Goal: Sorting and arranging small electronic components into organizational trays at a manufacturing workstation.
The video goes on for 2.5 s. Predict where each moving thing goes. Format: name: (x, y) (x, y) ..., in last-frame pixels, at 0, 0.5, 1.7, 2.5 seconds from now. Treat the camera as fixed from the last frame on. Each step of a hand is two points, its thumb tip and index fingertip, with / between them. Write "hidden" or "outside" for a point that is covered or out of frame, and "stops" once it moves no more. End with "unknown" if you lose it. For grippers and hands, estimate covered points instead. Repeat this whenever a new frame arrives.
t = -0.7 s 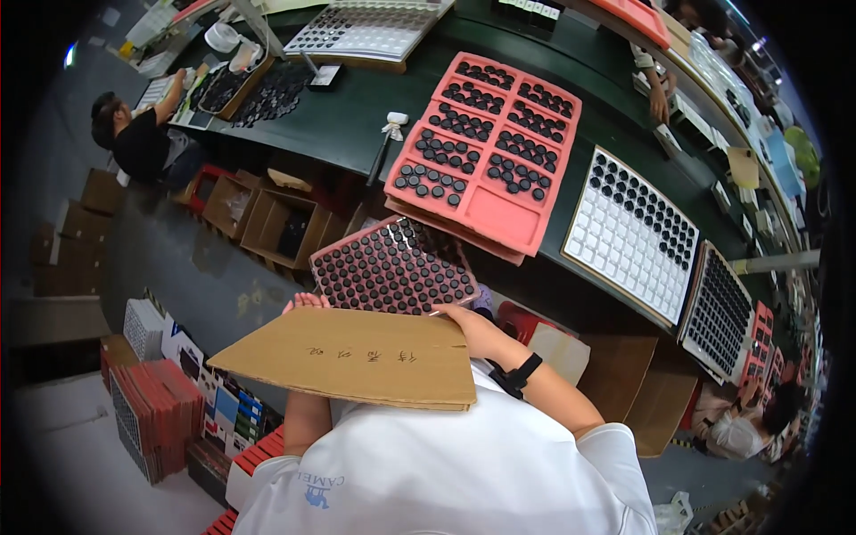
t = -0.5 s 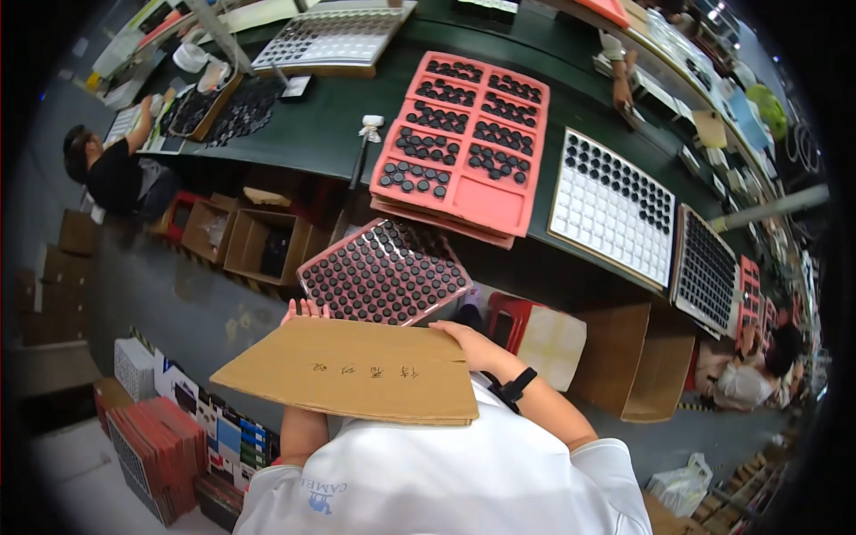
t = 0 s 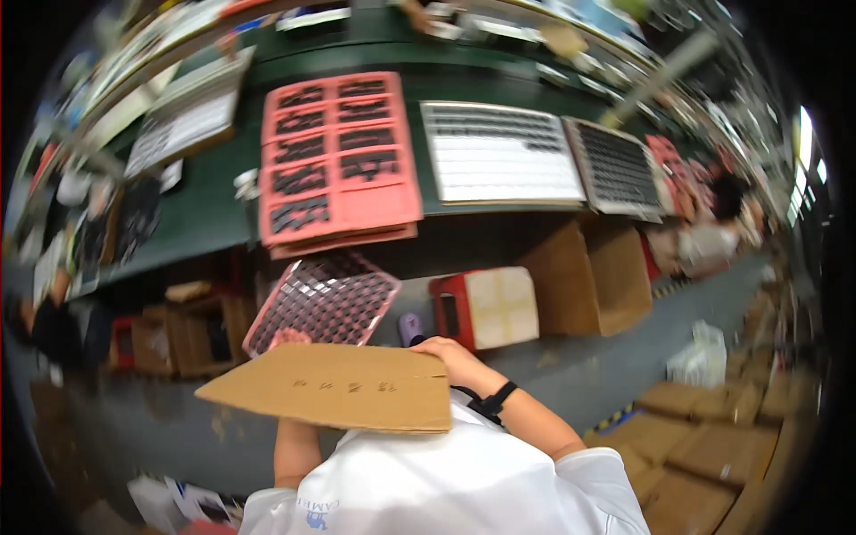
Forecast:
brown cardboard sheet with handwriting: (340, 385) (379, 347) (554, 390) (586, 384)
left hand: (276, 332)/(281, 330) (368, 278)/(372, 287) (509, 318)/(528, 317) (569, 311)/(571, 324)
right hand: (423, 366)/(414, 349) (468, 373)/(462, 359) (574, 426)/(570, 419) (607, 423)/(609, 409)

